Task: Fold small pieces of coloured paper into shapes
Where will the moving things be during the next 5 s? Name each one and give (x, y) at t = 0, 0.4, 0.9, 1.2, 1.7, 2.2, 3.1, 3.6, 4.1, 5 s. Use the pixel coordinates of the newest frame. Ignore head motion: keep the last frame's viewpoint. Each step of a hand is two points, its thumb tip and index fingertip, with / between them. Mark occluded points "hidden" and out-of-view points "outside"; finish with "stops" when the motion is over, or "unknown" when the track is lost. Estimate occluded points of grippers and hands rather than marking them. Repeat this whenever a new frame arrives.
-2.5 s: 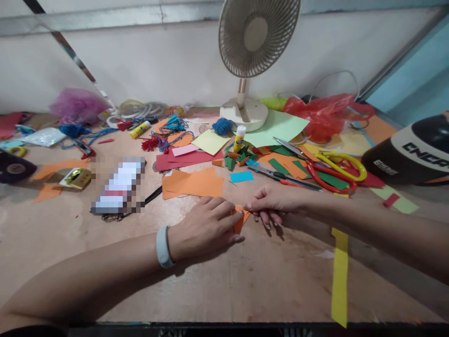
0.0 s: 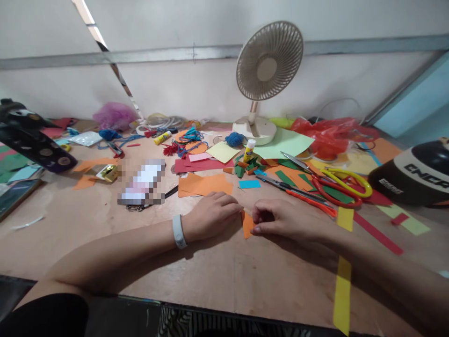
small folded orange paper: (248, 224) (245, 209) (247, 208) (250, 216) (252, 219) (245, 218) (243, 225) stops
left hand: (238, 214)/(241, 212) (247, 225)/(247, 190) (244, 214)/(244, 197) (246, 224)/(243, 205) (246, 228)/(245, 222) (242, 224)/(238, 223) (238, 225)/(241, 215) (239, 227)/(241, 216) (239, 227)/(242, 218) (240, 230)/(242, 217)
right hand: (253, 229)/(260, 226) (250, 210)/(256, 215) (249, 203)/(254, 191) (247, 203)/(252, 209) (248, 206)/(253, 213) (249, 211)/(246, 211) (243, 221)/(243, 225) (243, 224)/(249, 230) stops

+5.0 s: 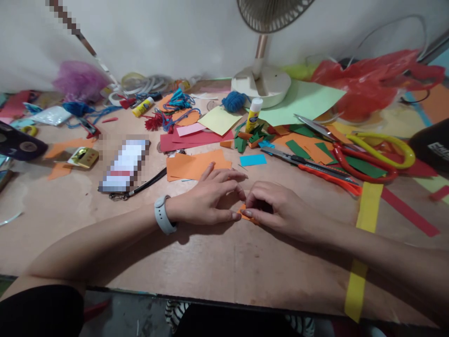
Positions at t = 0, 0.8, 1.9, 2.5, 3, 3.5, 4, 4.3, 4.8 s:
small folded orange paper: (246, 213) (248, 212) (255, 207) (258, 203) (260, 201) (258, 200) (256, 201) (255, 202) (252, 202)
left hand: (241, 217)/(243, 201) (236, 210)/(245, 197) (249, 252)/(259, 227) (245, 257)/(262, 217) (244, 259)/(267, 216) (245, 258)/(265, 214) (246, 259)/(264, 214) stops
right hand: (246, 209)/(254, 213) (245, 206)/(245, 205) (255, 190)/(258, 193) (257, 191)/(250, 193) (258, 189)/(252, 191) (255, 191)/(250, 188) (255, 189)/(248, 187) (254, 190)/(250, 194) (258, 198)/(251, 198)

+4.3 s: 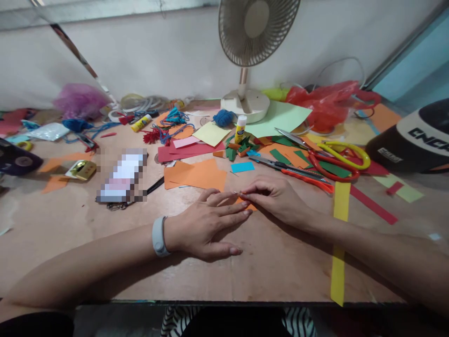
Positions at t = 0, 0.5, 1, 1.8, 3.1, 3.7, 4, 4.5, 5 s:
left hand: (240, 256)/(254, 212) (240, 256)/(252, 212) (240, 251)/(249, 213) (240, 248)/(246, 214) (240, 249)/(250, 210) (241, 247)/(247, 214) (240, 244)/(247, 211) (239, 242)/(247, 214) (238, 239)/(247, 213)
right hand: (245, 192)/(242, 197) (249, 199)/(243, 199) (251, 208)/(242, 206) (252, 214)/(239, 203) (252, 216)/(237, 204) (254, 194)/(246, 175) (239, 196)/(240, 169) (249, 194)/(244, 167) (249, 195)/(245, 170)

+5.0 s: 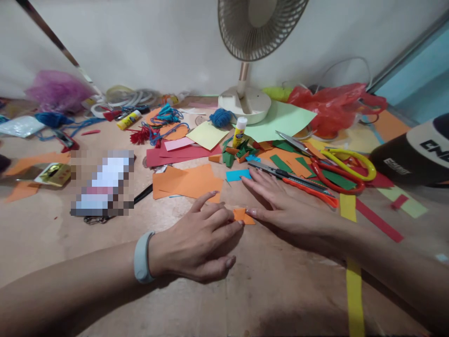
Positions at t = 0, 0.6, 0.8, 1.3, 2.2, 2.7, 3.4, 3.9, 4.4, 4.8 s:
small folded orange paper: (243, 216) (242, 216) (243, 216) (240, 215) (240, 217) (238, 218) (241, 220) (238, 217) (244, 194) (223, 173)
left hand: (234, 261)/(244, 229) (233, 259)/(244, 229) (233, 259)/(244, 229) (233, 262)/(243, 230) (232, 262)/(244, 230) (232, 258)/(244, 231) (233, 256)/(245, 233) (231, 248)/(242, 228) (226, 218)/(233, 200) (224, 179)/(221, 177)
right hand: (247, 208)/(243, 178) (241, 203)/(241, 179) (239, 204)/(234, 181) (237, 204)/(237, 176) (237, 202)/(235, 172) (243, 216)/(242, 211) (243, 218)/(247, 215) (244, 220)/(244, 214) (247, 194)/(246, 177) (226, 177)/(231, 172)

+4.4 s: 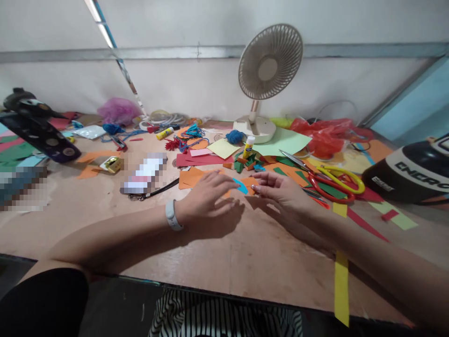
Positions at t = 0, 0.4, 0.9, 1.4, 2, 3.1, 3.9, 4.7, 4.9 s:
small folded orange paper: (250, 189) (236, 172) (235, 175) (236, 177) (237, 179) (239, 182) (237, 178) (237, 185) (237, 188)
left hand: (236, 204)/(242, 191) (236, 176)/(234, 176) (235, 176)/(232, 172) (233, 177)/(234, 174) (230, 176)/(232, 171) (240, 180)/(238, 187) (242, 186)/(238, 190) (241, 191)/(234, 199) (241, 194)/(235, 200)
right hand: (253, 187)/(253, 178) (238, 174)/(242, 173) (238, 177)/(240, 175) (241, 176)/(243, 174) (239, 177)/(246, 184) (237, 178)/(244, 189) (240, 178)/(244, 188) (240, 182)/(243, 188) (240, 184)/(242, 190)

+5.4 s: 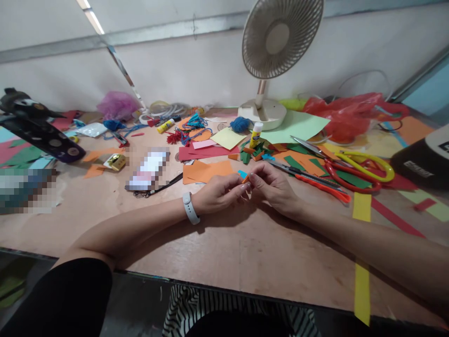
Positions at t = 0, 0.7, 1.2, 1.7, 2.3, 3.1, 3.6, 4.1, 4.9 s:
small folded orange paper: (247, 181) (245, 177) (247, 176) (249, 168) (244, 177) (247, 184) (248, 188) (244, 170) (249, 178)
left hand: (249, 187)/(246, 196) (248, 182)/(245, 195) (249, 182)/(246, 194) (246, 172)/(247, 183) (248, 180)/(246, 194) (249, 185)/(242, 196) (251, 177)/(251, 200) (247, 164)/(243, 182) (258, 182)/(247, 195)
right hand: (250, 176)/(251, 180) (249, 179)/(249, 178) (250, 178)/(250, 178) (253, 165)/(253, 170) (249, 174)/(256, 187) (248, 183)/(257, 195) (255, 187)/(252, 188) (255, 160)/(254, 180) (260, 161)/(268, 180)

